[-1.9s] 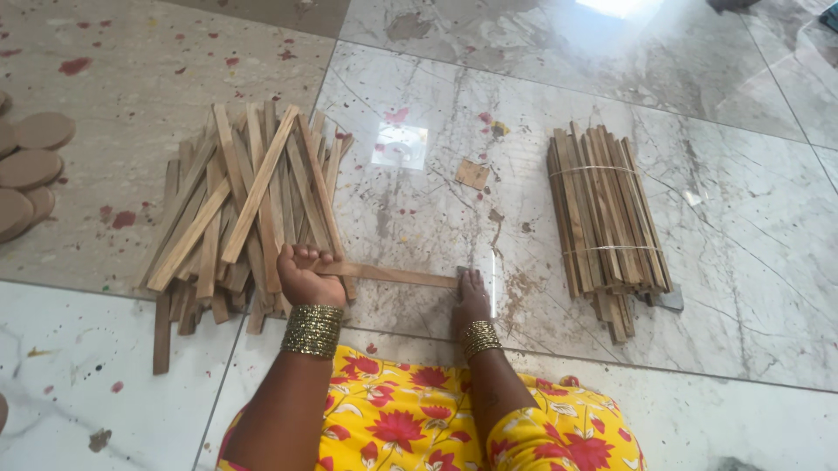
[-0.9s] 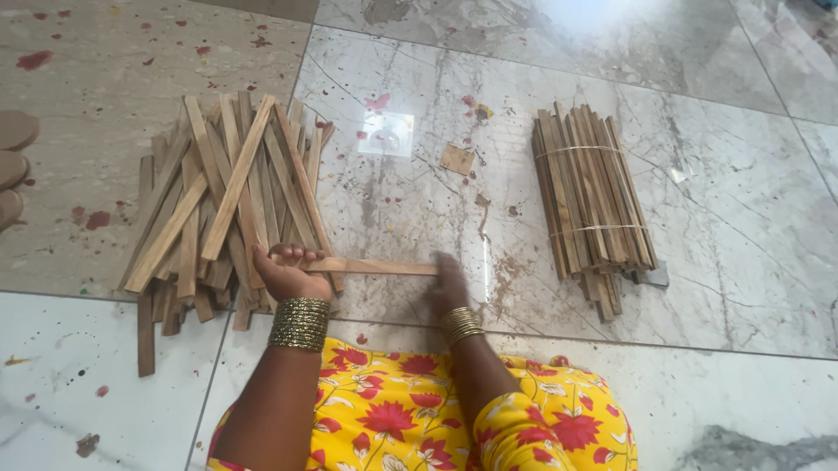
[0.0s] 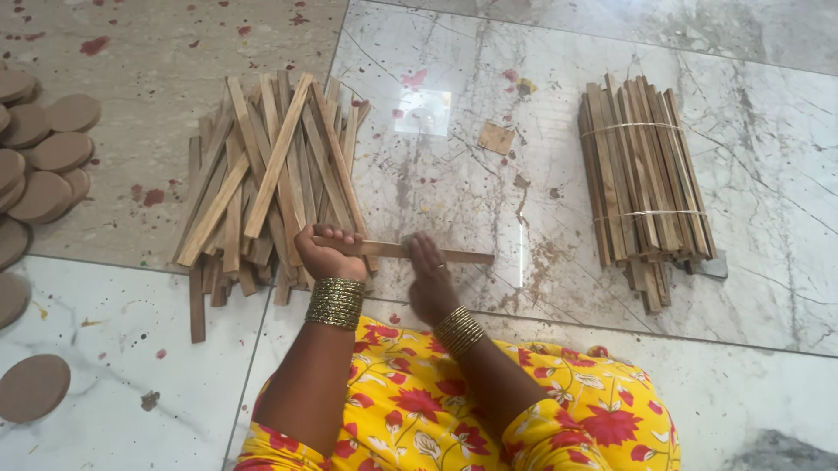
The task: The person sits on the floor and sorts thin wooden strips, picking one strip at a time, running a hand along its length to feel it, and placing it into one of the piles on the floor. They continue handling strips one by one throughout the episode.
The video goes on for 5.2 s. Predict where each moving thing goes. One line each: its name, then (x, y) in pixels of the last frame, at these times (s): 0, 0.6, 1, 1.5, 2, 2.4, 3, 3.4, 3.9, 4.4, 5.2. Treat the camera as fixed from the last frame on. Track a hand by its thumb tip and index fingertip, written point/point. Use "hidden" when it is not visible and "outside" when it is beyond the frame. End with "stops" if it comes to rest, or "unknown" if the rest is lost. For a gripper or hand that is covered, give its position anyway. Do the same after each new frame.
dark sandpaper piece: (412, 243) (433, 246) (494, 246) (477, 252) (430, 248) (478, 247) (470, 243) (499, 248) (450, 244) (408, 250) (440, 245)
left hand: (309, 225)/(324, 236) (313, 235)/(316, 240) (311, 229)/(321, 239) (310, 227)/(314, 229) (308, 230)/(311, 232) (300, 224)/(313, 234) (304, 223)/(315, 236) (302, 224)/(314, 237) (287, 223)/(309, 230) (292, 227)/(321, 246) (294, 219)/(314, 238)
right hand: (437, 278)/(425, 241) (448, 280)/(442, 240) (478, 274)/(487, 236) (466, 271)/(467, 242) (442, 281)/(431, 243) (475, 264)/(478, 233) (463, 274)/(465, 234) (481, 268)/(486, 234) (457, 270)/(448, 242) (436, 283)/(419, 250) (447, 280)/(437, 243)

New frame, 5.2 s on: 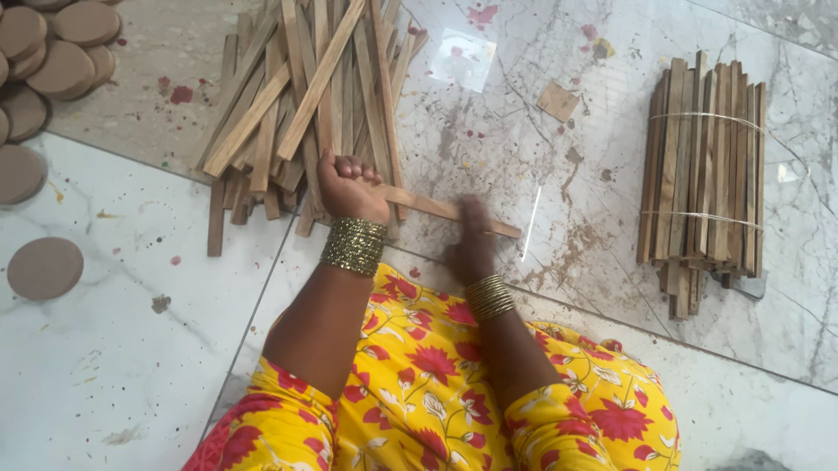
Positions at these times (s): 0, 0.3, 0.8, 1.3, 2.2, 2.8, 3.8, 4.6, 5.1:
thin wooden strip: (429, 205) (430, 202) (449, 217) (437, 221) (431, 218) (346, 123) (313, 86) stops
dark sandpaper piece: (467, 205) (510, 211) (527, 226) (518, 218) (481, 219) (445, 189) (407, 196) (655, 276) (631, 255)
left hand: (325, 149)/(343, 173) (340, 145)/(361, 165) (374, 151)/(391, 165) (390, 162)/(396, 178) (367, 156)/(372, 176) (294, 161)/(306, 169) (288, 157)/(276, 162) (384, 198)/(355, 161) (593, 253)/(594, 250)
right hand: (466, 242)/(465, 203) (497, 241)/(508, 201) (503, 245)/(531, 208) (507, 236)/(517, 205) (478, 257)/(487, 215) (455, 220)/(463, 174) (417, 228)/(412, 184) (637, 289)/(662, 265) (626, 252)/(647, 244)

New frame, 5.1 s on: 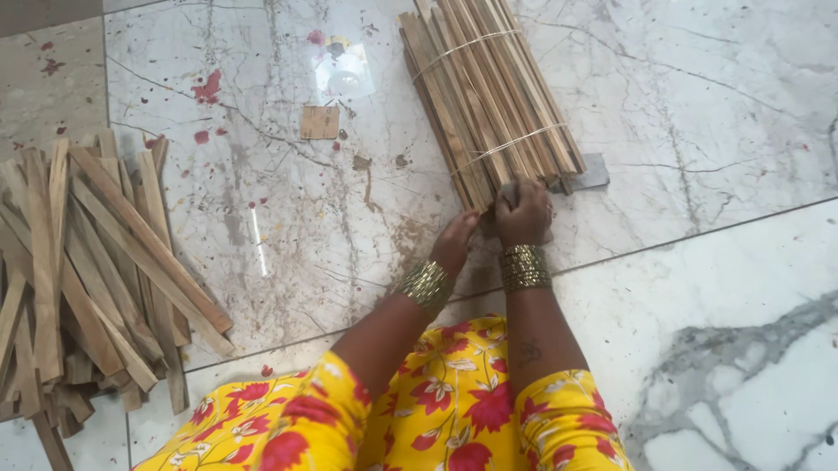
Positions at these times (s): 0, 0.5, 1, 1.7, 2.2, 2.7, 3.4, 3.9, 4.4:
dark sandpaper piece: (509, 195) (507, 198) (578, 296) (479, 278) (412, 240) (390, 233) (396, 227) (388, 221) (278, 268)
thin wooden strip: hidden hidden (524, 222) (479, 239) (310, 279) (304, 271) (298, 267) (297, 267) (305, 268)
left hand: (471, 218)/(477, 211) (485, 189)/(496, 184) (557, 282)/(552, 269) (462, 327)/(465, 288) (256, 321)/(269, 295) (255, 280)/(259, 260) (249, 292)/(252, 266) (239, 290)/(240, 274) (219, 288)/(234, 285)
right hand: (503, 195)/(517, 177) (504, 194)/(509, 184) (565, 298)/(562, 285) (499, 313)/(471, 270) (409, 253)/(404, 228) (379, 252)/(378, 216) (387, 251)/(389, 208) (386, 248)/(374, 210) (323, 296)/(285, 267)

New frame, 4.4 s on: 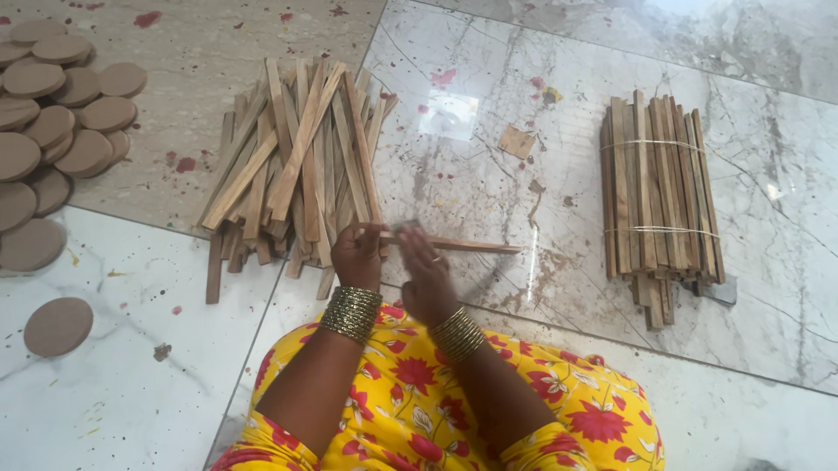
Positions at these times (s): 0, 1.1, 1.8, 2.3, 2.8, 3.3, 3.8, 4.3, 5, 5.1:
dark sandpaper piece: (409, 234) (471, 232) (497, 241) (504, 256) (435, 234) (412, 225) (459, 231) (525, 250) (522, 257) (514, 242)
thin wooden strip: (443, 243) (474, 239) (433, 228) (429, 240) (432, 241) (438, 242) (450, 237) (463, 234) (469, 233) (470, 234)
left hand: (375, 223)/(379, 228) (411, 231)/(407, 221) (397, 222)/(386, 209) (384, 215)/(375, 217) (378, 218)/(374, 216) (386, 218)/(387, 215) (372, 212)/(393, 209) (397, 208)/(415, 206) (400, 210)/(416, 213) (397, 211)/(413, 215)
right hand: (428, 276)/(417, 236) (467, 263)/(464, 224) (490, 259)/(487, 229) (486, 270)/(493, 238) (451, 272)/(435, 236) (442, 271)/(424, 237) (472, 268)/(460, 233) (519, 262)/(520, 233) (521, 258)/(523, 237) (501, 267)/(499, 244)

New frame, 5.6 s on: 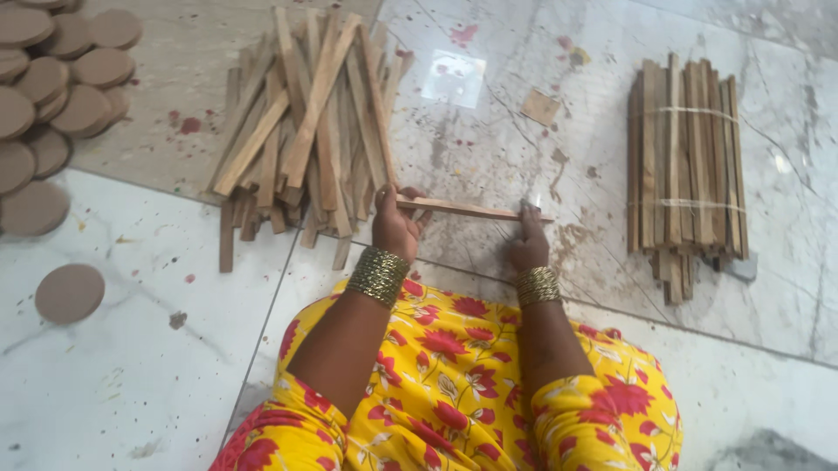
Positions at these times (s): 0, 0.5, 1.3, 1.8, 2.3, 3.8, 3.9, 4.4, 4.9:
dark sandpaper piece: (529, 209) (439, 204) (514, 212) (435, 202) (498, 208) (419, 208) (445, 206) (452, 203) (535, 218)
thin wooden strip: (473, 209) (459, 213) (456, 211) (458, 210) (457, 208) (459, 213) (463, 215) (458, 209) (452, 209)
left hand: (387, 186)/(396, 185) (373, 196)/(375, 194) (394, 189)/(390, 184) (390, 188)/(391, 185) (396, 189)/(395, 185) (377, 188)/(388, 193) (378, 190)/(389, 194) (380, 192)/(380, 187) (380, 188)/(378, 188)
right hand: (520, 239)/(518, 202) (458, 250)/(447, 214) (509, 241)/(506, 203) (457, 243)/(442, 211) (500, 247)/(491, 206) (442, 254)/(427, 216) (465, 246)/(448, 212) (472, 242)/(454, 208) (521, 239)/(526, 208)

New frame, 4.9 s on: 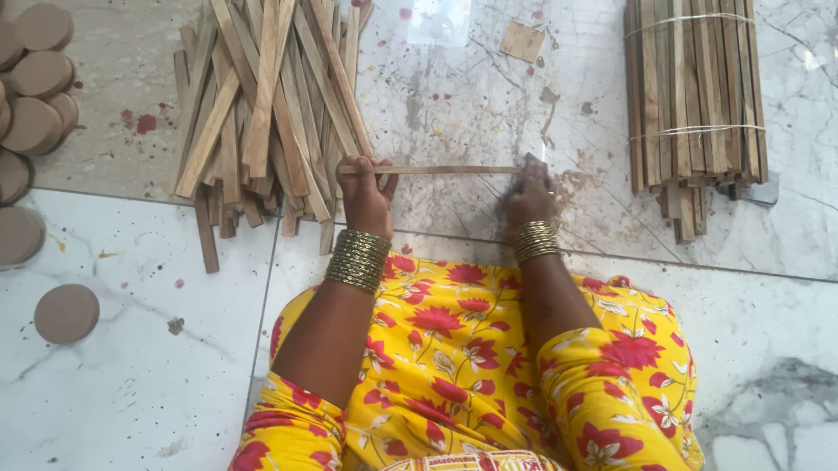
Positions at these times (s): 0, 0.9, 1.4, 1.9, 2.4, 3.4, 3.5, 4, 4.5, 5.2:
dark sandpaper piece: (532, 166) (413, 164) (541, 173) (464, 160) (395, 172) (508, 155) (542, 161) (441, 156) (415, 157) (475, 159)
thin wooden strip: (440, 170) (432, 174) (441, 175) (446, 175) (449, 173) (467, 164) (467, 162) (451, 164) (449, 163) (460, 161)
left hand: (361, 160)/(359, 159) (344, 162)/(342, 164) (358, 157)/(354, 158) (365, 163)/(370, 160) (369, 160)/(379, 156) (394, 159)/(404, 151) (398, 159)/(404, 152) (373, 163)/(378, 163) (371, 161)/(383, 160) (400, 152)/(410, 147)
right hand: (519, 191)/(521, 156) (440, 200)/(419, 164) (537, 189)/(532, 160) (481, 193)/(464, 159) (428, 213)/(405, 179) (508, 187)/(500, 151) (532, 186)/(536, 151) (463, 201)/(444, 163) (447, 198)/(426, 160) (476, 180)/(476, 150)

